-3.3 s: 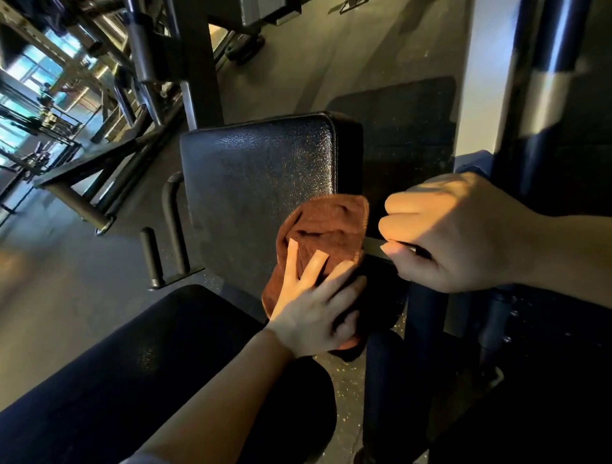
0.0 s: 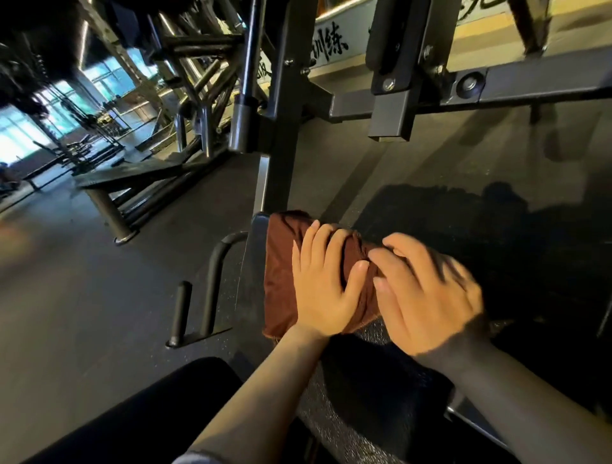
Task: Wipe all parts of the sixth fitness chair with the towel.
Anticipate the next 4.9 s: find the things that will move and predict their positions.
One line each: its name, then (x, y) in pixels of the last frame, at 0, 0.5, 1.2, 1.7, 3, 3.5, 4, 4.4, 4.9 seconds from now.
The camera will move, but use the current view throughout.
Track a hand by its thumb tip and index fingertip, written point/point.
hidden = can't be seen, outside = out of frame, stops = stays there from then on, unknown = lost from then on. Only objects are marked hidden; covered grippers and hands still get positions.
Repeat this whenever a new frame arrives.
brown towel: hidden (359, 385) (333, 389) (357, 437) (330, 339) (337, 365) (347, 381) (347, 384) outside

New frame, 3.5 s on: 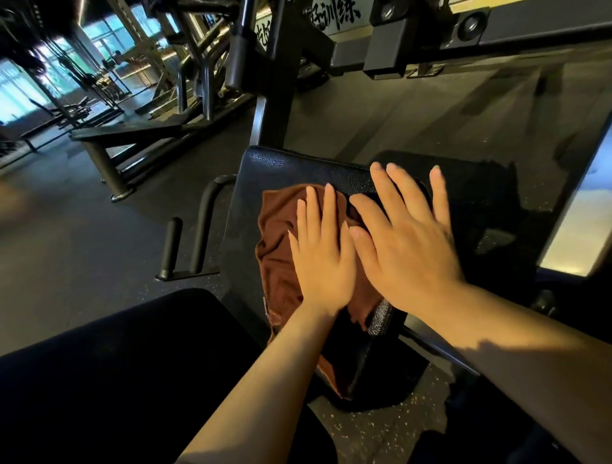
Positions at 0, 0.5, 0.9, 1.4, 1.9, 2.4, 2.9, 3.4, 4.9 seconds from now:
brown towel: (311, 268) (320, 290) (321, 298) (295, 346) hidden hidden hidden hidden hidden
left hand: (345, 223)/(326, 184) (328, 250)/(312, 222) (280, 274)/(281, 234) (260, 317)/(255, 306) unknown
right hand: (358, 221)/(363, 196) (355, 261)/(365, 222) (365, 282)/(363, 273) (332, 331)/(333, 323) unknown

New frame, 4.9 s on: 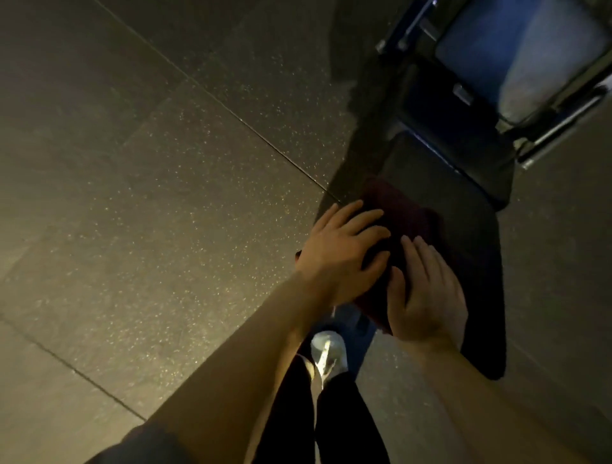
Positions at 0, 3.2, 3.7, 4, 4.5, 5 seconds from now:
brown towel: (382, 249) (426, 295) (421, 290) (406, 291) (365, 234) (374, 216)
right hand: (394, 263)/(405, 243) (443, 316)/(455, 321) (447, 310)/(459, 310) (456, 320)/(471, 315) (385, 258)/(406, 275) (370, 216)/(387, 241)

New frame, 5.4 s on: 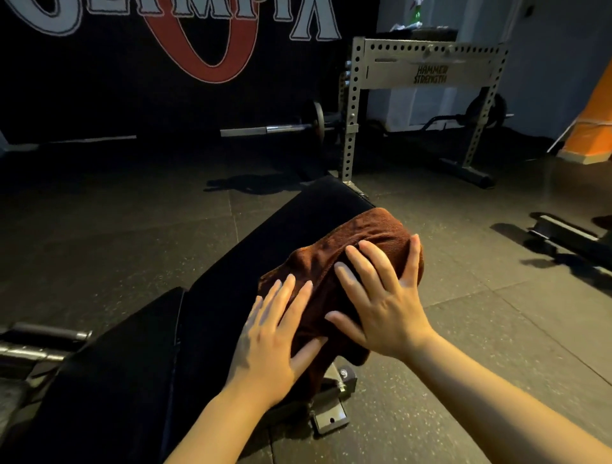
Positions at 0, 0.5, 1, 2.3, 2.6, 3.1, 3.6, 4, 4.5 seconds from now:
brown towel: (330, 287) (228, 369) (322, 314) (304, 342) (298, 338) (277, 337) (267, 352) outside (138, 457)
left hand: (321, 338)/(310, 279) (214, 455)/(195, 386) (320, 342)/(291, 276) (286, 377)/(264, 327) (263, 377)/(247, 333) (252, 379)/(222, 319) (191, 433)/(198, 388) outside (175, 416)/(162, 375)
right hand: (327, 300)/(344, 261) (236, 407)/(226, 362) (345, 317)/(341, 270) (302, 359)/(295, 291) (285, 378)/(296, 329) (225, 333)/(233, 292) (189, 374)/(197, 324) outside/(85, 441) (200, 384)/(207, 363)

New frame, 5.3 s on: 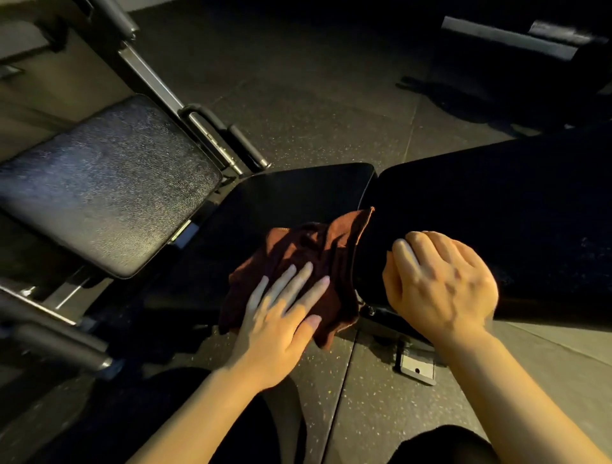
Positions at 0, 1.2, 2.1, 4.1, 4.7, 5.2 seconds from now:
brown towel: (298, 279) (304, 294) (233, 295) (214, 266) (199, 286) (250, 295)
left hand: (318, 313)/(327, 275) (319, 294)/(312, 262) (211, 306)/(210, 268) (64, 318)/(71, 335) (73, 315)/(74, 330) (92, 315)/(89, 315)
right hand: (401, 246)/(410, 256) (384, 260)/(390, 282) (254, 275)/(268, 277) (173, 259)/(194, 234) (165, 324)/(153, 281) (202, 330)/(232, 260)

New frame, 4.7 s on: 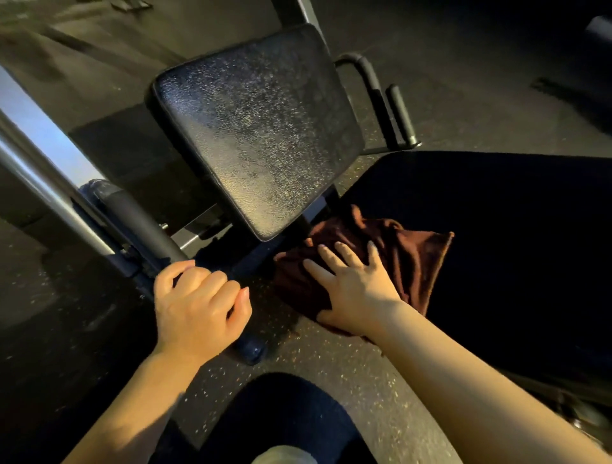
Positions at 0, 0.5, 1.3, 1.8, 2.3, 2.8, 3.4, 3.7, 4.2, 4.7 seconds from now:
brown towel: (363, 273) (518, 318) (342, 232) (222, 137) (228, 143) (239, 167) (207, 119) (208, 116) (273, 134) (258, 138)
left hand: (236, 273)/(224, 290) (251, 278)/(237, 274) (177, 185)/(177, 178) (175, 184)/(177, 202) (175, 186)/(178, 202) (176, 189)/(176, 205) stops
right hand: (315, 309)/(304, 251) (449, 353)/(458, 254) (332, 179)/(318, 173) (181, 155)/(192, 110) (183, 152)/(153, 113) (209, 208)/(191, 160) (165, 124)/(136, 90) (210, 90)/(200, 61) (228, 105)/(246, 94) (235, 98)/(249, 78)

